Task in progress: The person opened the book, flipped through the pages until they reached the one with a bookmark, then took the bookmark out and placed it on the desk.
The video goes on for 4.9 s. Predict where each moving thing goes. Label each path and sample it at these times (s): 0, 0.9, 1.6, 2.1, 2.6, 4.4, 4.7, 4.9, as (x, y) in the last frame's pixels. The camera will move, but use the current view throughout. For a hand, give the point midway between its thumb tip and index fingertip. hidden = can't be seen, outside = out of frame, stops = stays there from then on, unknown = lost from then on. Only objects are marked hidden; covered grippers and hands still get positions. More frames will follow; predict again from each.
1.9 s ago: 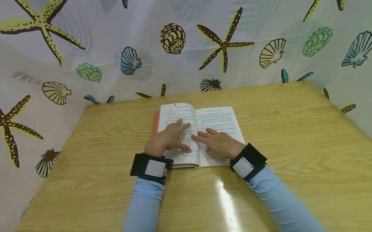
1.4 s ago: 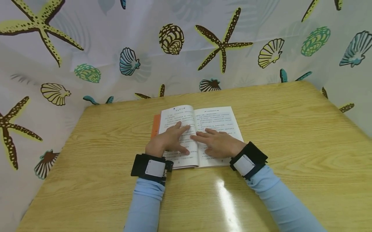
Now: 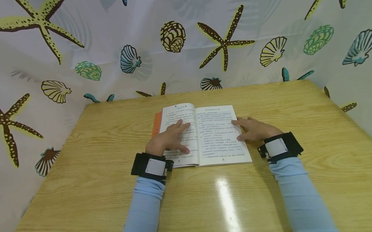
right hand: (234, 129) (236, 129) (236, 125) (236, 123) (225, 114) (204, 138) stops

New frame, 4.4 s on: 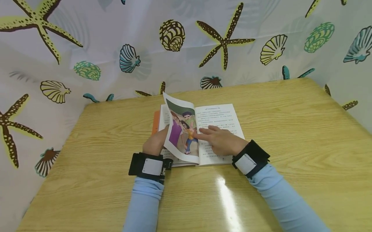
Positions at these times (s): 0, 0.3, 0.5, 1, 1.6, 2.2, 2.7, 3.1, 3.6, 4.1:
right hand: (204, 137) (204, 137) (203, 137) (204, 137) (203, 138) (203, 137) (225, 129) (230, 127) (233, 127) (233, 124)

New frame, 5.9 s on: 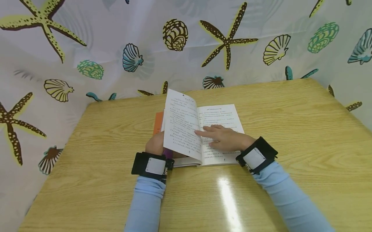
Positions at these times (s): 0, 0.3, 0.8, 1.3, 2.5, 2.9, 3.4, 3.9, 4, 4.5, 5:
left hand: (185, 131) (180, 131) (180, 131) (179, 116) (194, 130) (194, 135) unknown

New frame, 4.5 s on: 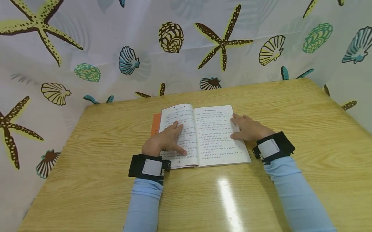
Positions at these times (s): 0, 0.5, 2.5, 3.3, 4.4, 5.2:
right hand: (231, 126) (232, 128) (197, 139) (200, 138) (200, 140) (216, 133)

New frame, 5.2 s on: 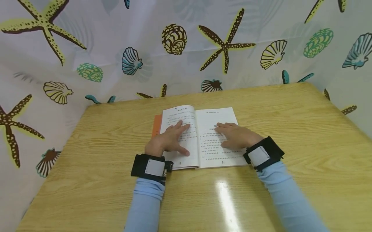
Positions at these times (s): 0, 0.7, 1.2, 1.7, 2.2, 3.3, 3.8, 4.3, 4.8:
right hand: (217, 135) (230, 129) (234, 129) (233, 125) (227, 121) (198, 141) stops

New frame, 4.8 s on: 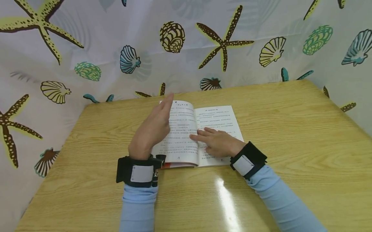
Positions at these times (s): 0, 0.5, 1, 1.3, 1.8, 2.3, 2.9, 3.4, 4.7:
left hand: (171, 104) (188, 129) (189, 135) (188, 136) stops
right hand: (199, 139) (199, 140) (199, 140) (200, 139) (225, 129) (227, 129) (227, 130) (227, 131) (232, 129)

